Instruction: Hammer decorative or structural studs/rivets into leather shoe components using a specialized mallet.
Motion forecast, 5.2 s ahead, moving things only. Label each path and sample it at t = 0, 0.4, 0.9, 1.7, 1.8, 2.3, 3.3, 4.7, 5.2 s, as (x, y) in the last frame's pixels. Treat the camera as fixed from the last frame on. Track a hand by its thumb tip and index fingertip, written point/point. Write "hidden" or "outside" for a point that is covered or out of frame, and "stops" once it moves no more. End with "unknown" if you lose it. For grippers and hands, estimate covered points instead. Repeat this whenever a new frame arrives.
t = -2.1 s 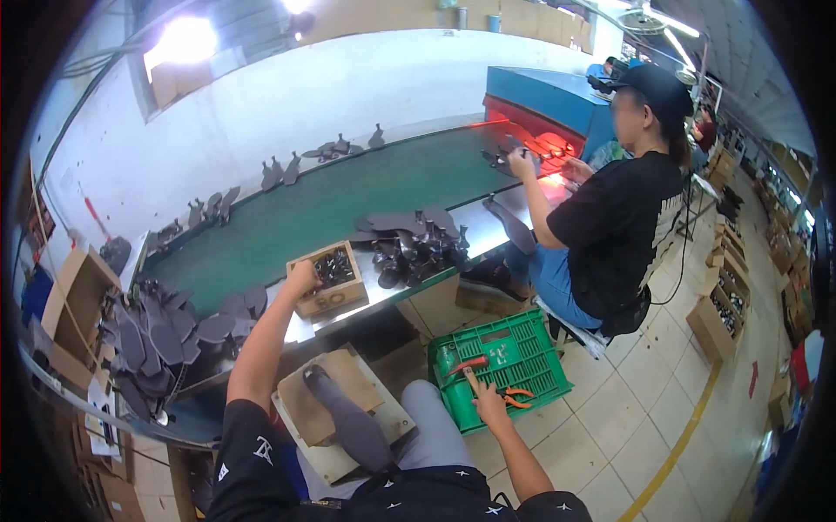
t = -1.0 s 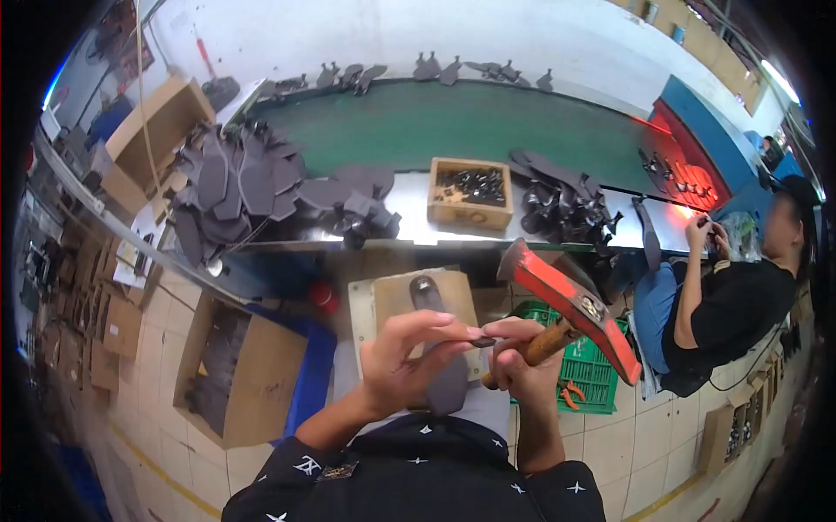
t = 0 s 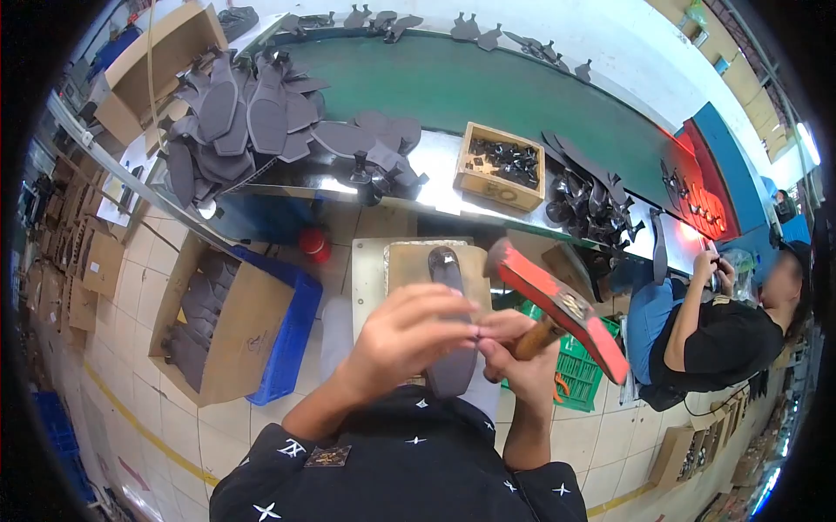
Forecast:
red-headed hammer with wooden handle: (551, 320) (482, 238) (474, 243) (504, 276) (485, 271) (490, 275) (558, 322) hidden (550, 347)
dark gray heeled shoe sole: (449, 326) (450, 330) (444, 335) (441, 337) (442, 337) (440, 335) (433, 427) (335, 152) (335, 152)
dark gray heeled shoe sole: hidden hidden hidden hidden hidden hidden hidden (495, 174) (430, 316)
small black heel tip stud: (477, 337) (455, 251) (453, 254) (452, 260) (451, 260) (448, 262) (459, 367) hidden (351, 107)
left hand: (462, 343)/(468, 303) (449, 266)/(449, 246) (447, 267)/(450, 251) (448, 271)/(449, 256) (449, 270)/(451, 256) (449, 291)/(425, 221) (456, 383)/(450, 385) (486, 242)/(468, 136) (443, 268)/(439, 236)
right hand: (483, 345)/(487, 328) (469, 258)/(470, 252) (463, 263)/(464, 249) (498, 318)/(500, 297) (491, 313)/(494, 291) (493, 324)/(502, 303) (548, 344)/(557, 332) (548, 149)/(524, 166) (528, 376)/(556, 366)

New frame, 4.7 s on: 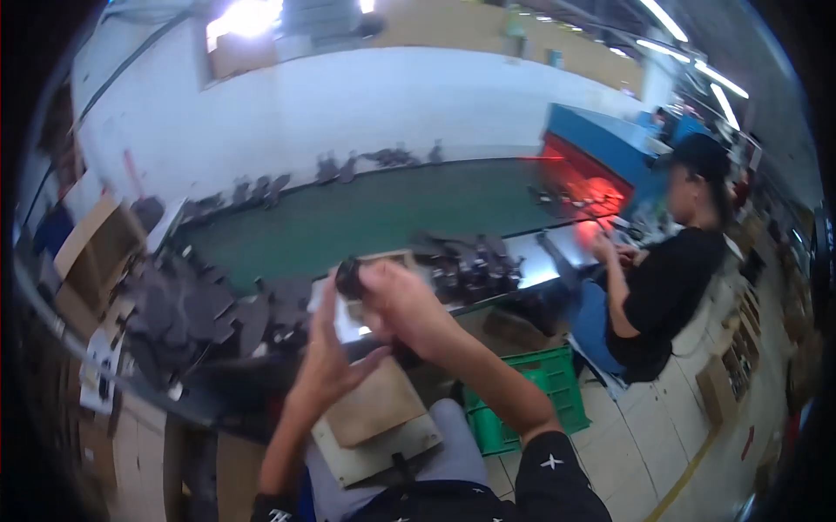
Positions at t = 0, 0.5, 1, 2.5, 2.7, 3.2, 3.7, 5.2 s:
red-headed hammer with wooden handle: hidden (519, 403) (517, 402) (401, 343) (375, 347) (363, 369) (365, 379) (384, 368)
dark gray heeled shoe sole: (366, 298) (386, 424) (374, 422) (401, 421) (404, 427) (410, 432) stops
small black heel tip stud: hidden hidden hidden (381, 357) (366, 361) (363, 373) hidden (370, 376)
left hand: (377, 350)/(321, 285) (367, 382)/(354, 359) (373, 280)/(367, 272) (385, 370)/(377, 350) (374, 380)/(369, 366) (372, 384)/(366, 371) stops
right hand: (370, 269)/(363, 288) (514, 435)/(535, 414) (512, 418)/(523, 414) (392, 364)/(392, 355) (376, 367)/(375, 357) (377, 378)/(373, 370) (383, 385)/(378, 374) (393, 389)/(396, 382)

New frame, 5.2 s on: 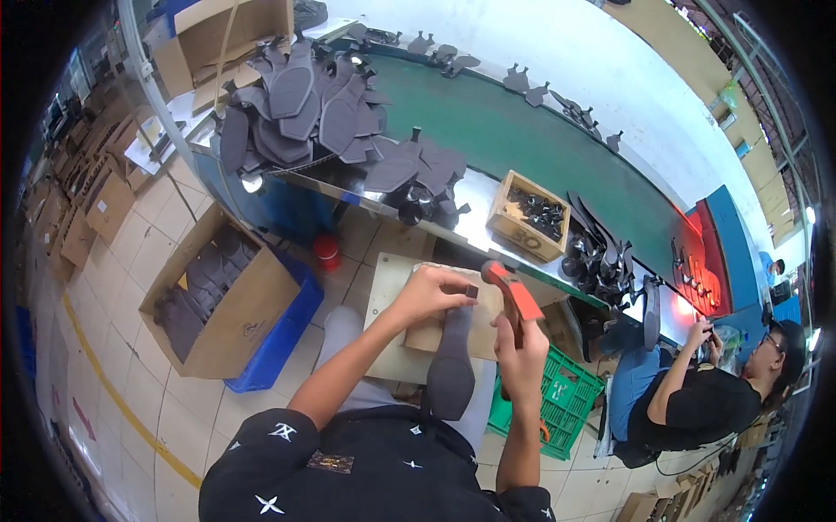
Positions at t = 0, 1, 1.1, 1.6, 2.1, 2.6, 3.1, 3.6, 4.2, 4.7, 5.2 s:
red-headed hammer with wooden handle: (513, 299) (507, 302) (561, 320) (564, 353) (550, 380) (550, 380) (550, 380) (539, 391) (554, 429) (561, 427) (563, 443)
dark gray heeled shoe sole: (452, 363) (448, 364) (448, 365) (450, 397) (443, 478) (437, 497) (451, 420) (379, 170) (352, 201) stops
dark gray heeled shoe sole: hidden hidden hidden hidden hidden hidden hidden hidden (609, 247) (425, 326) (433, 325)
small black heel tip stud: (472, 291) (465, 295) (465, 295) (478, 358) (501, 412) (503, 447) (524, 376) hidden hidden hidden hidden
left hand: (469, 303)/(467, 289) (461, 317)/(453, 250) (461, 318)/(453, 251) (462, 364)/(478, 350) (492, 429)/(489, 435) (488, 457)/(490, 465) (463, 410)/(455, 420) (442, 140)/(428, 126) (617, 247)/(618, 234) (468, 276)/(480, 267) (516, 206)/(510, 198)
right hand: (497, 321)/(501, 316) (494, 323)/(502, 308) (528, 340)/(539, 318) (554, 365)/(557, 357) (521, 384)/(520, 368) (501, 457)/(495, 432) (540, 384)/(536, 377) (520, 410)/(529, 413) (527, 426)/(530, 426) (529, 413)/(529, 411) (532, 428)/(532, 424)

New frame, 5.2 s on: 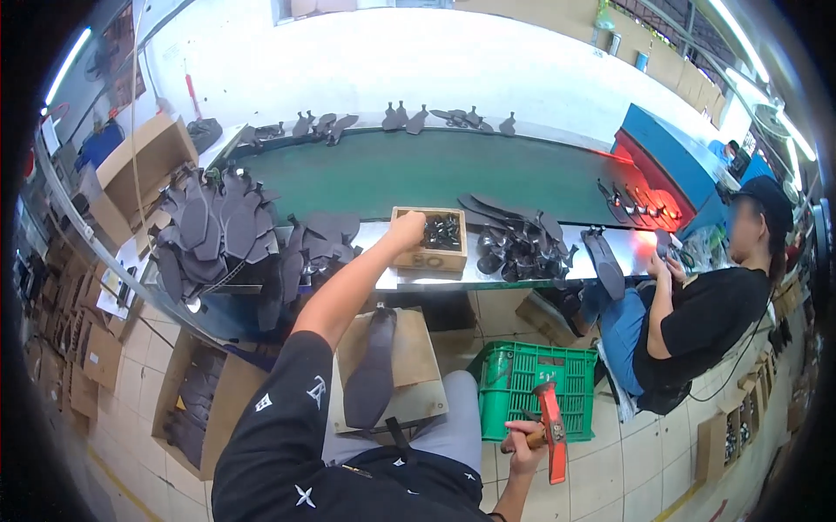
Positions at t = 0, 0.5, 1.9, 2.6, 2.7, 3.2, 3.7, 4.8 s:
red-headed hammer with wooden handle: (549, 433) (552, 421) (486, 363) (431, 315) (431, 312) (415, 312) (399, 310) (402, 343)
dark gray heeled shoe sole: (371, 372) (371, 372) (371, 372) (389, 396) stops
small black heel tip stud: hidden hidden (411, 385) (392, 353) (392, 352) (387, 348) (388, 333) (391, 343)
left hand: (422, 235)/(415, 231) (434, 249)/(423, 244) (400, 393)/(398, 375) (387, 345)/(384, 332) (388, 345)/(383, 332) (386, 347)/(384, 333) (389, 349)/(384, 334) (392, 361)/(357, 304)
right hand: (512, 430)/(509, 427) (515, 422)/(513, 417) (419, 400)/(424, 383) (403, 345)/(404, 348) (402, 343)/(405, 347) (397, 345)/(400, 346) (393, 336)/(392, 331) (415, 381)/(413, 352)

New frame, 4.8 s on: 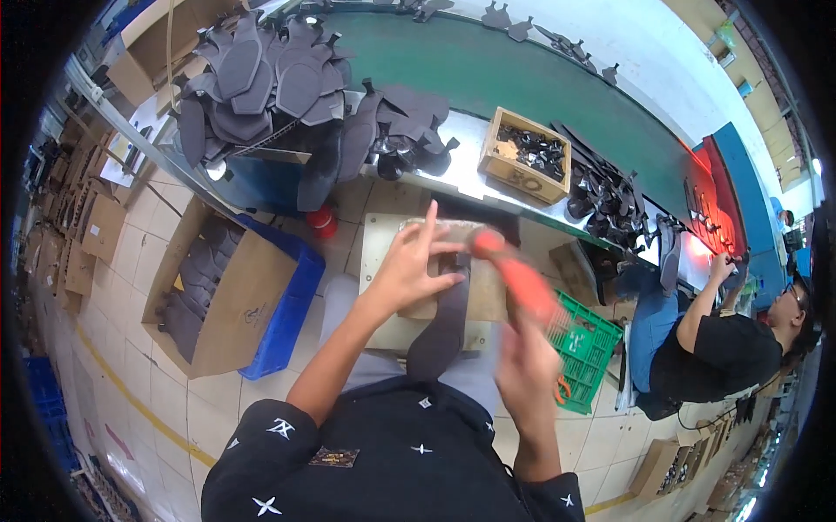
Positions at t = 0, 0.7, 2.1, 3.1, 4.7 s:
red-headed hammer with wooden handle: (517, 281) (498, 265) (465, 296) stops
dark gray heeled shoe sole: (441, 326) (446, 407) (439, 469) (425, 474) (665, 246)
small black heel tip stud: (462, 260) (469, 343) (479, 385) (488, 385) hidden
left hand: (456, 281)/(434, 203) (461, 369)/(458, 362) (475, 406)/(484, 429) (491, 405)/(490, 426) (335, 134)/(338, 114)
right hand: (507, 325)/(518, 291) (511, 302)/(518, 267) (518, 376)/(454, 386) (525, 376)/(447, 348) (644, 224)/(650, 232)

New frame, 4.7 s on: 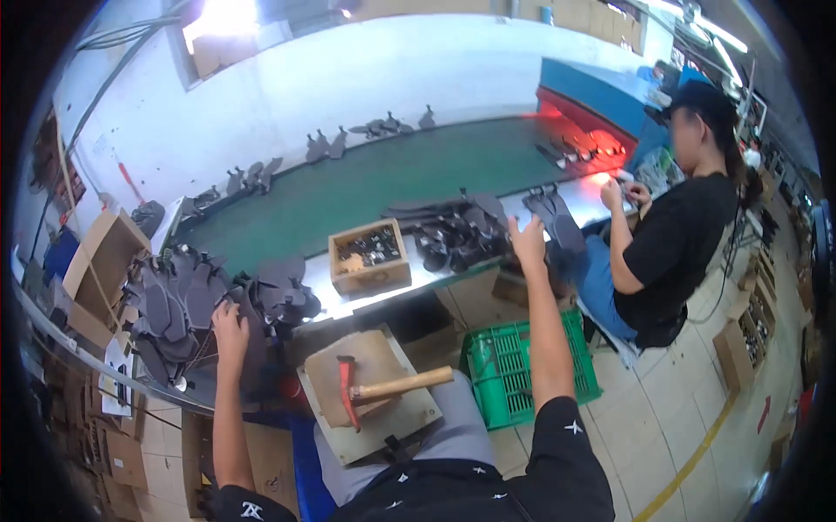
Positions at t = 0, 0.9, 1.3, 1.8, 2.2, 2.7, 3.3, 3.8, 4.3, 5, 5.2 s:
red-headed hammer with wooden handle: (368, 389) (425, 387) (518, 424) (515, 382) (433, 327) (360, 313) (348, 343) (369, 330) (405, 341) (376, 346) (360, 380)
dark gray heeled shoe sole: (235, 320) (348, 410) (348, 407) (348, 407) (348, 407) (376, 413) (382, 419) (380, 417) (381, 420) (392, 462) (389, 495)
small black heel tip stud: hidden hidden hidden (370, 249) (371, 358) (346, 342) (348, 348) (350, 352) (351, 355) (357, 406) (354, 433)
left hand: (242, 323)/(237, 307) (325, 371)/(322, 348) (356, 263)/(349, 249) (364, 253)/(364, 250) (371, 374)/(358, 365) (349, 358)/(341, 344) (354, 360)/(348, 347) (356, 363)/(351, 352) (361, 369)/(327, 330) (358, 425)/(358, 417) (353, 456)/(363, 457)
right hand: (509, 222)/(524, 221) (461, 396)/(453, 384) (486, 439)/(493, 448) (478, 394)/(478, 380) (379, 366)/(378, 357) (351, 346)/(352, 341) (356, 358)/(350, 348) (378, 367)/(368, 337) (384, 387)/(383, 350) (388, 374)/(372, 345) (381, 398)/(360, 378)

